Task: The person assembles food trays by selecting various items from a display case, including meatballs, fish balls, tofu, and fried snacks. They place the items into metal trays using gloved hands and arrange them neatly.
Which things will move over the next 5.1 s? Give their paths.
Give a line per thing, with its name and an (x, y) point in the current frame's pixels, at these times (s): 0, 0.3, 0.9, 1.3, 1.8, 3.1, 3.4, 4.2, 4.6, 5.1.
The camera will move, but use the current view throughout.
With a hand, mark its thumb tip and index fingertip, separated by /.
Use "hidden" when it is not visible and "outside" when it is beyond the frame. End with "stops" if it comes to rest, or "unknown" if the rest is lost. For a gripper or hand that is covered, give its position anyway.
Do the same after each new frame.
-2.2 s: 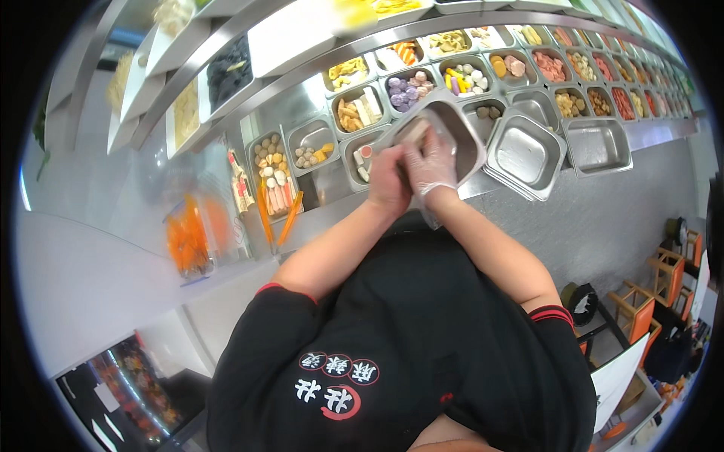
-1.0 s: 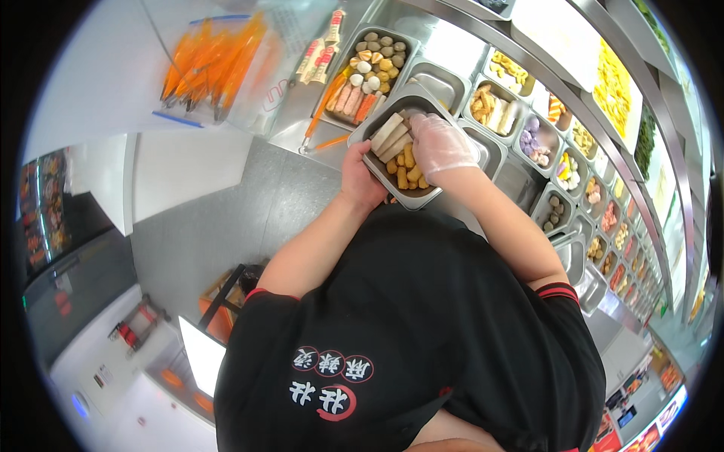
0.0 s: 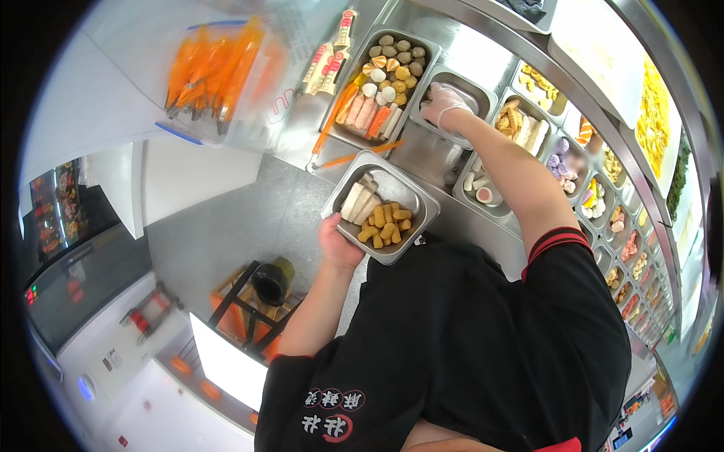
square steel pan with sausages and white sticks: (381, 208) (383, 199) (385, 194) (386, 189) (389, 194) (391, 194) (396, 190) (392, 194) (390, 193) (396, 197)
handful of gray meatballs: (431, 104) (432, 105) (434, 106) (393, 152) (393, 170) stops
small handful of gray meatballs: (444, 126) (444, 126) (444, 126) (444, 126) hidden (431, 114) (386, 161) (373, 165) stops
single gray meatball: hidden hidden hidden (454, 100) (454, 100) (454, 100) (454, 100) (448, 99) (409, 133) (366, 158)
right hand: (428, 109)/(435, 94) (433, 102)/(436, 94) (438, 103)/(434, 97) (399, 156)/(391, 150) (429, 127)/(419, 113) (429, 124)/(423, 119) (406, 185)/(401, 176) (455, 106)/(454, 104) (414, 137)/(410, 121) (393, 171)/(380, 158)

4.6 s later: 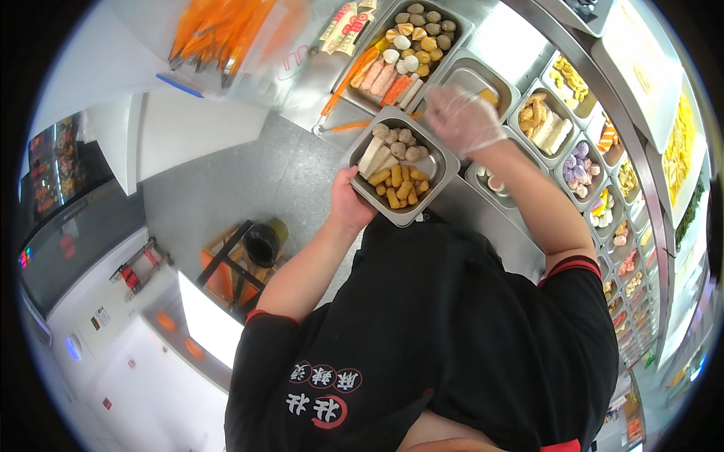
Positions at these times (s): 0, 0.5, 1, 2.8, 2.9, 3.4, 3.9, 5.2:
square steel pan with sausages and white sticks: (399, 166) (406, 171) (401, 165) (401, 165) (401, 168) (437, 165) (473, 105) (452, 123)
square steel pan: (473, 92) (473, 92) (473, 92) (473, 92) (470, 95) (507, 81) (581, 178) (559, 180)
handful of gray meatballs: (405, 144) (406, 143) (407, 142) (403, 140) (403, 143) (441, 141) (470, 87) (452, 103)
small handful of gray meatballs: (385, 133) (391, 131) (397, 129) (393, 129) (395, 133) (437, 130) (465, 75) (448, 95)
single gray meatball: (431, 106) (381, 126) (385, 129) (381, 130) (382, 135) (425, 131) (455, 76) (438, 97)
yellow tofu squares: (488, 98) (488, 98) hidden (426, 167) (427, 171) (466, 169) (497, 103) (469, 124)
left hand: (356, 165)/(379, 150) (364, 164)/(388, 149) (355, 165)/(379, 148) (359, 172)/(377, 155) (360, 177)/(375, 160) (396, 170)/(409, 162) (443, 110)/(448, 111) (448, 174)/(449, 161)
right hand: (433, 112)/(432, 94) (407, 144)/(395, 128) (455, 100)/(451, 92) (470, 93)/(468, 74) (490, 75)/(493, 66) (537, 82)/(535, 80) (593, 192)/(595, 190) (577, 191)/(575, 188)

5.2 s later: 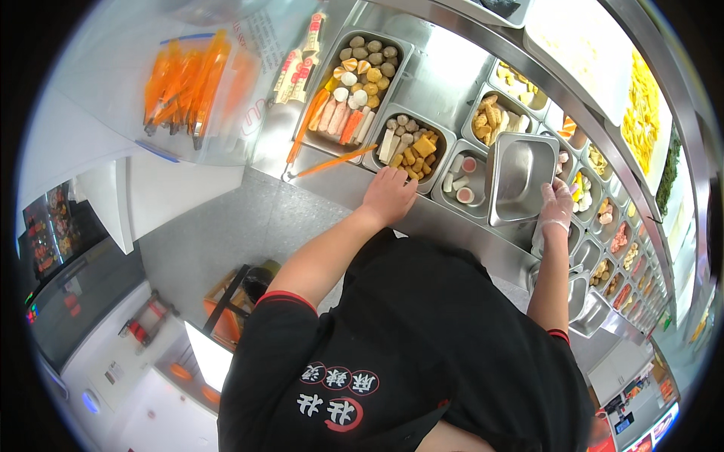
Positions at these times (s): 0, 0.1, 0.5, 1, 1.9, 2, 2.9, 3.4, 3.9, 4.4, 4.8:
square steel pan: (523, 179) (523, 179) (517, 204) (531, 310) (571, 312) (572, 313) (568, 328) stops
long rectangular steel pan: (593, 315) (593, 315) (593, 315) (593, 315) (593, 315) (593, 315) (593, 315) (589, 316) (614, 369) (626, 362) (638, 347)
left hand: (415, 196)/(414, 184) (413, 200)/(413, 185) (368, 190)/(365, 169) (391, 223)/(397, 206) (449, 237)/(446, 221) (452, 229)/(449, 213) (480, 199)/(480, 188) (493, 240)/(495, 226) (632, 360)/(654, 360) (655, 370)/(664, 362) (673, 363)/(680, 353)
right hand: (546, 184)/(544, 181) (546, 186)/(545, 183) (548, 210)/(550, 208) (527, 315)/(520, 318) (559, 315)/(552, 321) (561, 320)/(554, 323) (533, 348)/(522, 344) (567, 310)/(557, 310) (584, 376)/(583, 370) (588, 361)/(583, 365) (599, 364)/(605, 356)

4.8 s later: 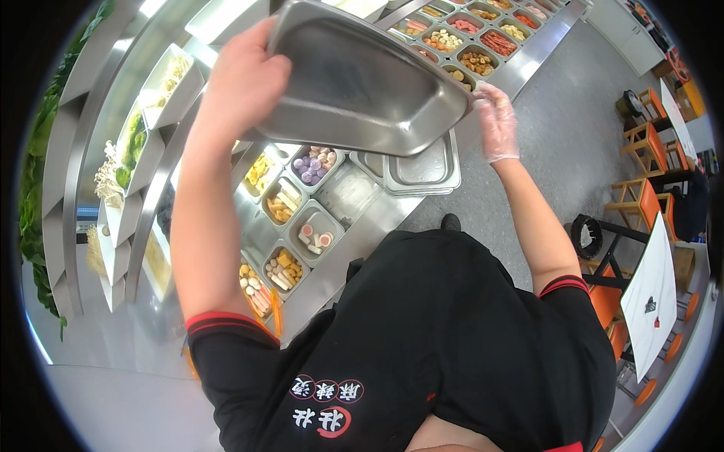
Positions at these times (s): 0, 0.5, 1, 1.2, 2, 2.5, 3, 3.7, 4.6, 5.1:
long rectangular steel pan: (354, 85) (364, 83) (384, 102) (389, 108) (324, 124) (333, 124) (375, 153) (356, 140) (277, 170) (383, 151)
left hand: (274, 58)/(288, 35) (277, 60)/(298, 24) (291, 112)/(345, 48) (295, 125)/(355, 58) (192, 145)/(144, 76) (232, 141)/(196, 97) (259, 163)/(239, 129) (275, 193)/(247, 170) (234, 182)/(195, 185) (263, 218)/(234, 215)
right hand: (480, 99)/(480, 86) (508, 72)/(452, 58) (517, 80)/(464, 66) (521, 85)/(465, 68) (524, 96)/(470, 74) (522, 88)/(464, 63) (521, 86)/(468, 63) (524, 88)/(478, 70) (555, 97)/(533, 89) (504, 89)/(471, 78)

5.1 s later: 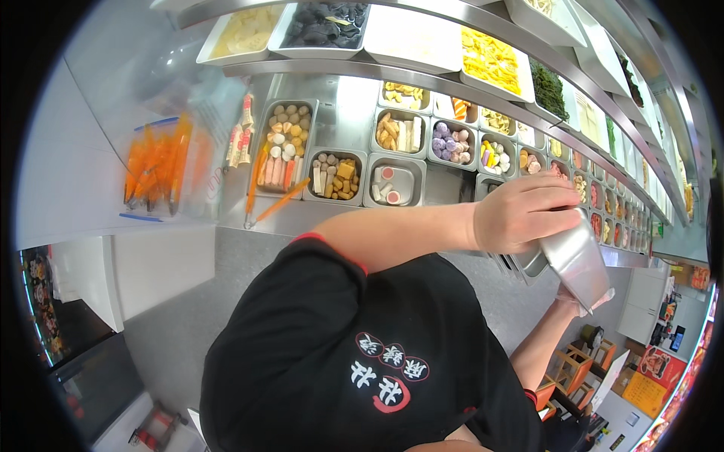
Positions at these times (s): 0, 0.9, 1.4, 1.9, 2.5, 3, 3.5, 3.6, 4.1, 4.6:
long rectangular steel pan: (575, 254) (306, 218) (291, 295) (306, 297) (278, 255) (275, 250) (290, 238) (291, 234) (309, 223) (307, 227)
long steel pan of fried strips: (404, 94) (404, 94) (404, 94) (391, 98) (406, 130) (410, 194) stops
handful of fried strips: hidden hidden hidden hidden (406, 101) (420, 165) (422, 168) (422, 168) (418, 163) (416, 163)
left hand: (558, 227)/(582, 219) (255, 261)/(244, 255) (275, 349)/(268, 348) (292, 353)/(282, 349) (258, 310)/(258, 303) (244, 295)/(248, 287) (250, 282)/(249, 272) (253, 278)/(250, 267) (267, 265)/(259, 254) (267, 272)/(261, 261)
right hand: (610, 286)/(600, 255) (451, 155)/(461, 148) (412, 110)/(411, 110) (397, 98)/(401, 99) (406, 184)/(404, 183) (389, 256)/(387, 248) (416, 216)/(421, 198) (432, 201)/(425, 173) (430, 196)/(399, 162) (438, 183)/(403, 159)

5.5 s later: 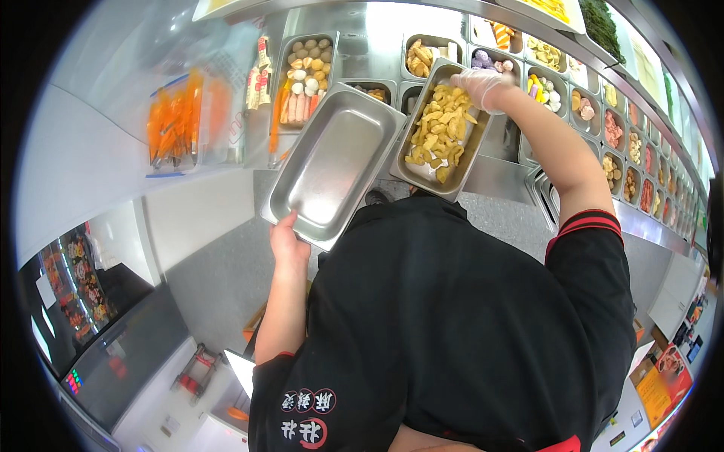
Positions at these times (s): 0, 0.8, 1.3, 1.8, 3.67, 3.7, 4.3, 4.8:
handful of fried strips: (462, 88) (347, 124) (354, 125) (351, 123) (353, 120) (352, 120) stops
handful of fried strips: hidden (451, 101) (448, 101) (458, 97) (348, 112) stops
handful of fried strips: hidden hidden hidden (447, 115) (456, 100) (456, 100) (348, 111) (337, 134)
left hand: (294, 211)/(286, 202) (295, 196)/(287, 184) (291, 209)/(284, 199) (291, 208)/(285, 199) (292, 205)/(285, 195) (292, 204)/(285, 194) (293, 200)/(286, 188) (288, 205)/(282, 195)
right hand: (477, 96)/(457, 84) (368, 116)/(355, 96) (470, 110)/(439, 96) (472, 94)/(458, 87) (463, 102)/(458, 95) (464, 101)/(459, 94) (363, 111)/(354, 86) (446, 150)/(425, 121)

